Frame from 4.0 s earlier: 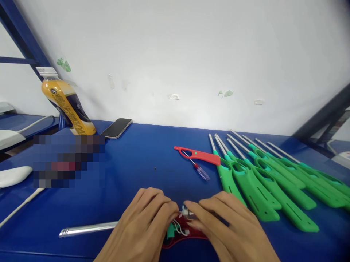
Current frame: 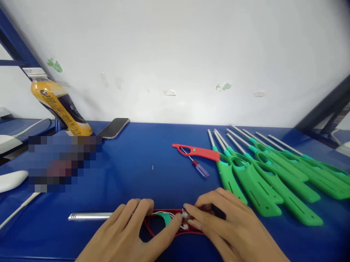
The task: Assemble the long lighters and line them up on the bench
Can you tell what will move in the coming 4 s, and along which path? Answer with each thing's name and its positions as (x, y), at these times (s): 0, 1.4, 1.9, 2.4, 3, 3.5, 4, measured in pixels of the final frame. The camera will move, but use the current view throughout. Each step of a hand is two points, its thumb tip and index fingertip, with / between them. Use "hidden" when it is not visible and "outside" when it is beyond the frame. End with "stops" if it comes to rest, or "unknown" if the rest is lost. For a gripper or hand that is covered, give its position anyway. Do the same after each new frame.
red long lighter with metal nozzle: (161, 221) (160, 220) (159, 221) (158, 223) (154, 225) (150, 225) (156, 223)
red lighter casing half: (197, 151) (197, 151) (197, 151) (195, 152) (198, 161) (177, 223) (178, 223)
right hand: (197, 214)/(185, 212) (198, 216)/(184, 208) (207, 210)/(191, 199) (209, 154)/(199, 148) (207, 168)/(196, 158) (192, 229)/(183, 210) (192, 233)/(178, 214)

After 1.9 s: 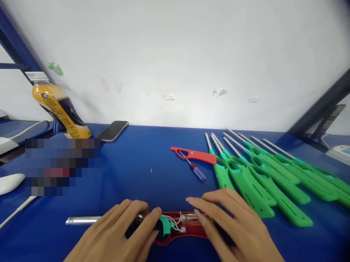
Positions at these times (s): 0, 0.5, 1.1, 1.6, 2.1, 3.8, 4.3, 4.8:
red long lighter with metal nozzle: (157, 224) (156, 226) (153, 227) (149, 228) (154, 227) (158, 240) (161, 239) (155, 219)
red lighter casing half: (195, 155) (193, 155) (195, 165) (173, 226) (175, 226) (178, 243) (184, 244) (171, 222)
right hand: (204, 213)/(189, 202) (206, 158)/(196, 151) (204, 171)/(194, 162) (189, 231)/(181, 213) (189, 236)/(176, 217) unknown

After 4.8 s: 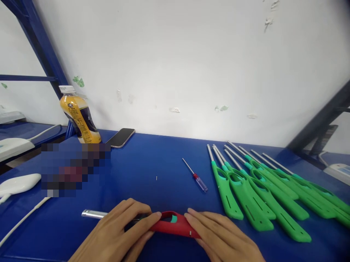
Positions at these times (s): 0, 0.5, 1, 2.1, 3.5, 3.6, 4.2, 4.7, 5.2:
red long lighter with metal nozzle: (163, 223) (167, 222) (164, 216) (162, 214) stops
small purple-handled screwdriver: (195, 176) (195, 176) (188, 171) (166, 166) (206, 223) (206, 223) (226, 231) (205, 182) (205, 182)
tiny metal screw: (156, 178) (156, 178) (156, 178) (155, 179) (190, 214) (190, 214) (190, 211) stops
left hand: (143, 225)/(160, 214) (153, 227)/(170, 210) (149, 224)/(176, 213) (156, 222)/(174, 211) (153, 222)/(174, 210) (153, 223)/(174, 211) (152, 223)/(173, 211) (156, 219)/(174, 210) (157, 218)/(174, 210)

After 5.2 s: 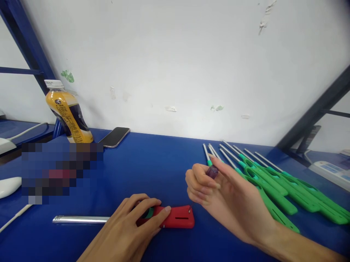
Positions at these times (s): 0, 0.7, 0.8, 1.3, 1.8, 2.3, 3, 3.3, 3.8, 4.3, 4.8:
small purple-handled screwdriver: (205, 183) (204, 184) (208, 182) (207, 188) (209, 186) (214, 188) (202, 200) (201, 195) (206, 196) (207, 205) (208, 210)
tiny metal screw: (189, 211) (189, 212) (189, 211) (191, 211) (192, 212) (191, 212) (192, 214) (192, 215) (193, 228) (202, 237) (206, 240)
left hand: (153, 220)/(171, 211) (153, 222)/(172, 211) (153, 221)/(171, 211) (152, 222)/(172, 212) (152, 223)/(173, 212) (152, 223)/(172, 211) (150, 225)/(172, 213) (151, 222)/(172, 213) (154, 224)/(173, 214) (154, 223)/(176, 210) (156, 224)/(178, 211)
right hand: (212, 151)/(221, 189) (213, 152)/(222, 190) (215, 151)/(224, 190) (215, 154)/(223, 195) (219, 152)/(225, 195) (221, 155)/(230, 197) (205, 194)/(194, 186) (207, 183)/(192, 166) (197, 193)/(196, 181) (206, 189)/(191, 181) (202, 194)/(189, 182)

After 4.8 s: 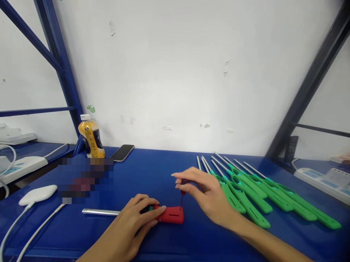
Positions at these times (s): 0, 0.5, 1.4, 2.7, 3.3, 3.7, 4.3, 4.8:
small purple-handled screwdriver: (183, 193) (182, 193) (176, 190) (185, 188) (184, 189) (186, 192) (187, 192) (193, 166)
left hand: (154, 218)/(171, 207) (154, 218)/(171, 210) (154, 221)/(172, 208) (154, 219)/(170, 207) (154, 218)/(170, 206) (154, 216)/(171, 206) (153, 216)/(170, 206) (156, 217)/(171, 214)
right hand: (180, 185)/(171, 176) (181, 186)/(172, 176) (183, 186)/(174, 179) (185, 182)/(173, 176) (185, 180)/(171, 178) (181, 185)/(172, 184) (182, 185)/(174, 185) (192, 165)/(192, 166)

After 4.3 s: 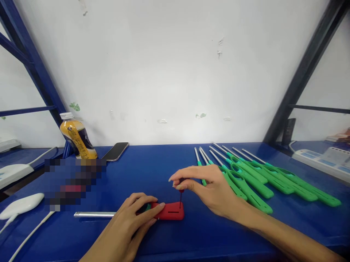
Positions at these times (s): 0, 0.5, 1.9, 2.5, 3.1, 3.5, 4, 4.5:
red long lighter with metal nozzle: (154, 210) (158, 214) (194, 179) stops
small purple-handled screwdriver: (181, 191) (187, 160) (158, 157) (156, 159) (156, 159) (156, 159) (156, 159) (161, 159)
left hand: (152, 215)/(169, 203) (154, 216)/(170, 211) (159, 162)/(156, 156) (151, 154)/(146, 147) (143, 154)/(137, 147) unknown
right hand: (178, 181)/(169, 183) (188, 158)/(188, 159) (224, 133)/(226, 129) (252, 150)/(258, 147) (250, 154)/(255, 152) (250, 154)/(255, 153) (250, 153)/(255, 151) (237, 139)/(241, 134)

